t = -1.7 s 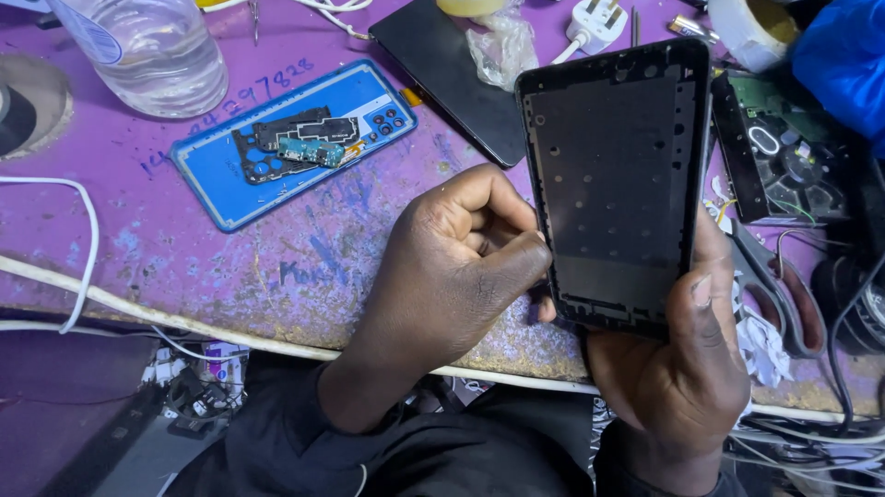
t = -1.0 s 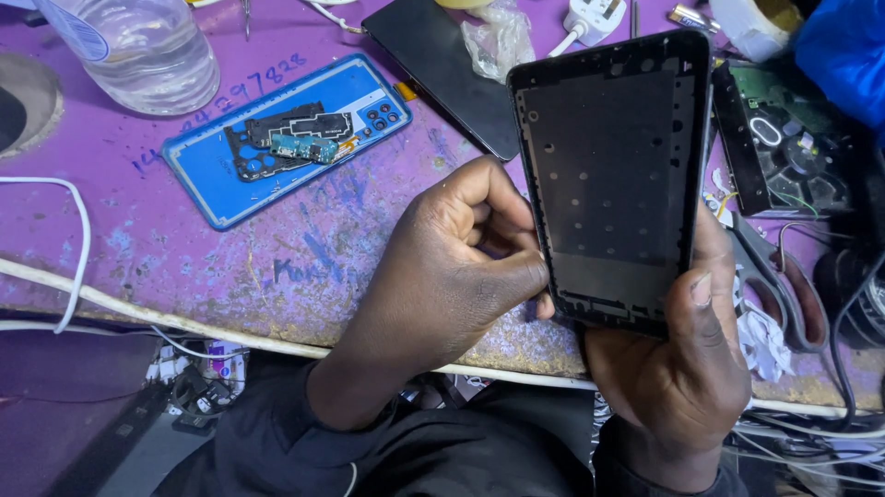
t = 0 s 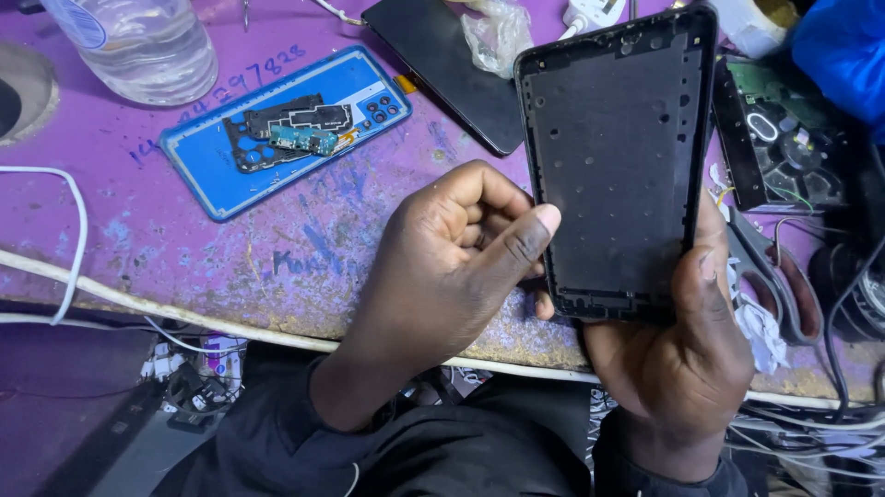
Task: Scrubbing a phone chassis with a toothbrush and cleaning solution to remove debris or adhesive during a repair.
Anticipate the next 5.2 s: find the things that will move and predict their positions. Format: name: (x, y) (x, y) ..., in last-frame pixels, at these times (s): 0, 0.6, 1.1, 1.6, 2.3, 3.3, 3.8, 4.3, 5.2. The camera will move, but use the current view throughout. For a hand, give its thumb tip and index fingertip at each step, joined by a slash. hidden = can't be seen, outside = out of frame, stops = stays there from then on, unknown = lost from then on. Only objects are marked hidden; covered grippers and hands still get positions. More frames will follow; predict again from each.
black phone chassis: (617, 168) (616, 169) (576, 182) (519, 141) (505, 182) (493, 178) (491, 191) (541, 167) (543, 190)
left hand: (557, 215)/(531, 238) (523, 266)/(536, 226) (546, 224)/(536, 206) (475, 197)/(465, 168) (491, 203)/(493, 180) (487, 203)/(480, 171) (467, 251)/(408, 192) (490, 224)/(524, 223) (492, 233)/(491, 222)
right hand: (694, 252)/(661, 161) (701, 244)/(672, 153) (656, 266)/(629, 164) (542, 298)/(565, 225) (570, 245)/(574, 235) (577, 256)/(566, 220) (646, 238)/(646, 174) (691, 199)/(668, 164) (626, 229)/(603, 210)

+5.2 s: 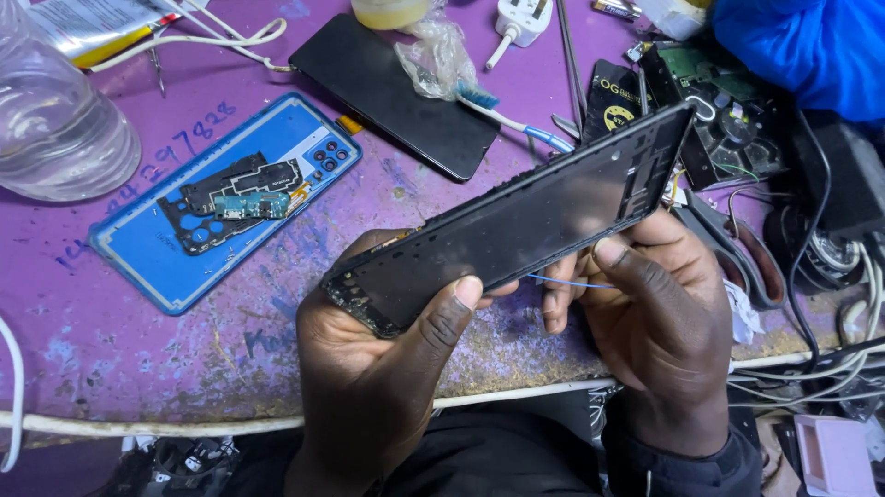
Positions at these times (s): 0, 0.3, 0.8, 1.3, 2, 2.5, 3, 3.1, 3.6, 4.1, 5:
black phone chassis: (514, 225) (529, 237) (542, 250) (535, 246) (523, 236) (531, 245) (519, 231) (518, 227) (510, 221) (512, 226) (512, 229)
left hand: (473, 286)/(470, 272) (478, 282)/(458, 278) (495, 290)/(477, 281) (485, 286)/(469, 288) (476, 284)/(462, 277) (479, 286)/(466, 282) (467, 272)/(456, 267) (466, 266)/(462, 262) (457, 266)/(481, 246) (459, 269)/(455, 265) (458, 277)/(449, 267)
right hand: (601, 247)/(576, 230) (602, 257)/(584, 236) (555, 277)/(542, 269) (550, 290)/(540, 293) (599, 272)/(617, 275) (545, 298)/(534, 329) (536, 329)/(537, 277) (553, 338)/(554, 256) (621, 244)/(580, 274) (567, 263)/(574, 289) (627, 250)/(611, 282)

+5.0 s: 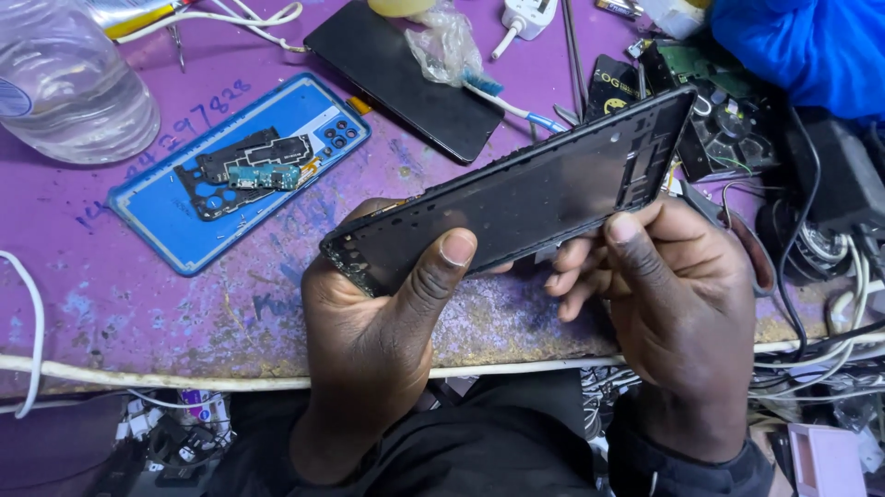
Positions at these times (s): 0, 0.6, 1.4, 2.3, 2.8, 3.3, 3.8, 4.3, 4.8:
black phone chassis: (514, 199) (522, 199) (526, 166) (559, 189) (549, 191) (516, 175) (533, 182) (540, 186) (549, 194)
left hand: (462, 238)/(453, 231) (471, 238)/(460, 244) (489, 248)/(471, 255) (519, 277)/(530, 233) (502, 282)/(506, 224) (483, 273)/(499, 245) (489, 279)/(493, 219) (488, 276)/(496, 216) (498, 283)/(516, 229)
right hand: (621, 222)/(606, 254) (508, 257)/(539, 256) (593, 184)/(565, 176) (640, 171)/(584, 197) (597, 197)/(578, 189) (565, 220)/(585, 129) (570, 196)/(576, 175) (572, 194)/(576, 175) (578, 193)/(584, 177)

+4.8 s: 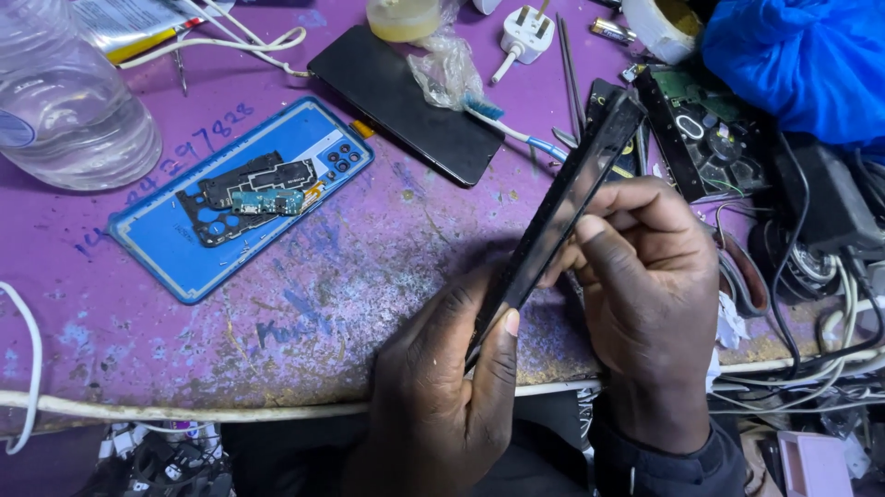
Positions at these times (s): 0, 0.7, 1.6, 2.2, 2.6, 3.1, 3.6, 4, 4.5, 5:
black phone chassis: (555, 225) (548, 219) (533, 215) (528, 213) (530, 209) (530, 205) (521, 202) stops
left hand: (507, 316)/(524, 262) (502, 314)/(505, 258) (500, 313)/(494, 259) (497, 313)/(495, 254) (500, 312)/(503, 255) (497, 315)/(505, 271) (493, 310)/(503, 268) (491, 309)/(500, 278) (492, 310)/(501, 272) (488, 304)/(502, 269)
right hand: (581, 221)/(586, 206) (549, 262)/(581, 212) (554, 252)/(572, 217) (543, 276)/(565, 215) (529, 299)/(563, 211) (528, 312)/(568, 206) (522, 315)/(562, 197) (529, 300)/(563, 198) (524, 298)/(560, 199) (516, 324)/(559, 195)

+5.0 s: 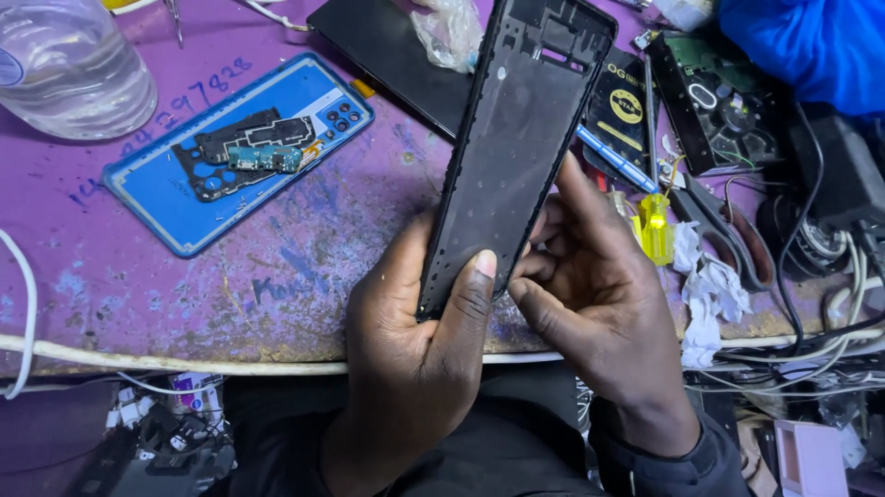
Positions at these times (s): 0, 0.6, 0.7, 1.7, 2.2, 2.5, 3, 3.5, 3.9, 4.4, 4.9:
black phone chassis: (516, 155) (513, 154) (512, 155) (516, 155) (519, 154) (519, 157) (517, 156) (513, 158) (522, 161) (531, 161) (554, 198)
left hand: (484, 256)/(500, 224) (482, 254)/(498, 229) (480, 257)/(498, 224) (488, 259)/(496, 213) (484, 259)/(489, 235) (486, 261)/(495, 232) (490, 260)/(493, 238) (488, 259)/(490, 220) (492, 261)/(494, 221) (491, 270)/(481, 211) (508, 294)/(510, 233)
right hand: (513, 286)/(561, 155) (522, 263)/(560, 157) (524, 256)/(562, 156) (527, 254)/(559, 154) (514, 279)/(562, 155) (526, 259)/(564, 154) (526, 281)/(559, 154) (526, 277)/(556, 157) (526, 261)/(567, 162) (535, 251)/(571, 164) (610, 189)/(667, 92)

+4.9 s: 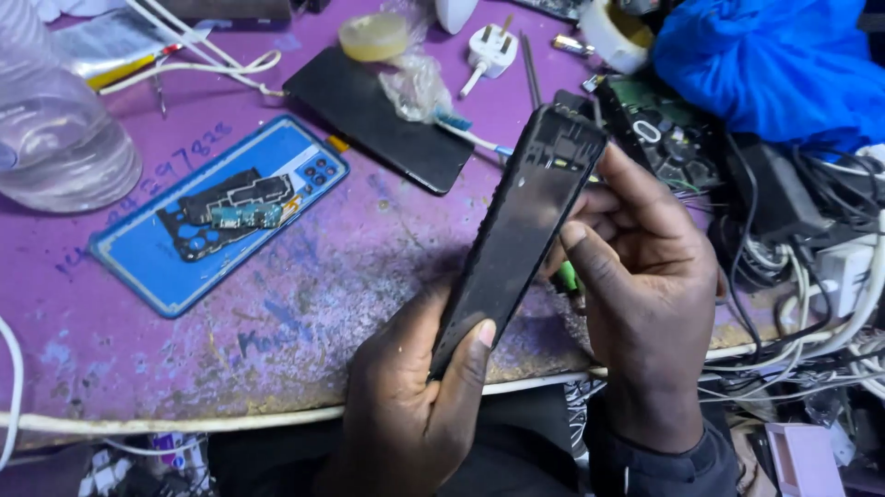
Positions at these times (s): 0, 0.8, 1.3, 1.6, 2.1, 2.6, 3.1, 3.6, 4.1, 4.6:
black phone chassis: (516, 240) (526, 253) (527, 256) (520, 255) (525, 260) (531, 265) (543, 265) (555, 264) (550, 261) (547, 261)
left hand: (480, 332)/(479, 274) (489, 330)/(487, 274) (493, 329)/(496, 278) (484, 330)/(495, 286) (492, 328)/(484, 275) (497, 325)/(500, 280) (507, 325)/(510, 280) (509, 327)/(522, 276) (503, 325)/(519, 276) (510, 318)/(517, 274)
right hand: (565, 229)/(605, 142) (622, 173)/(606, 163) (625, 174)/(613, 170) (640, 177)/(616, 171) (605, 201)/(610, 175) (611, 194)/(613, 183) (616, 196)/(623, 186) (619, 202)/(640, 187) (623, 206)/(635, 187) (617, 197)/(622, 185)

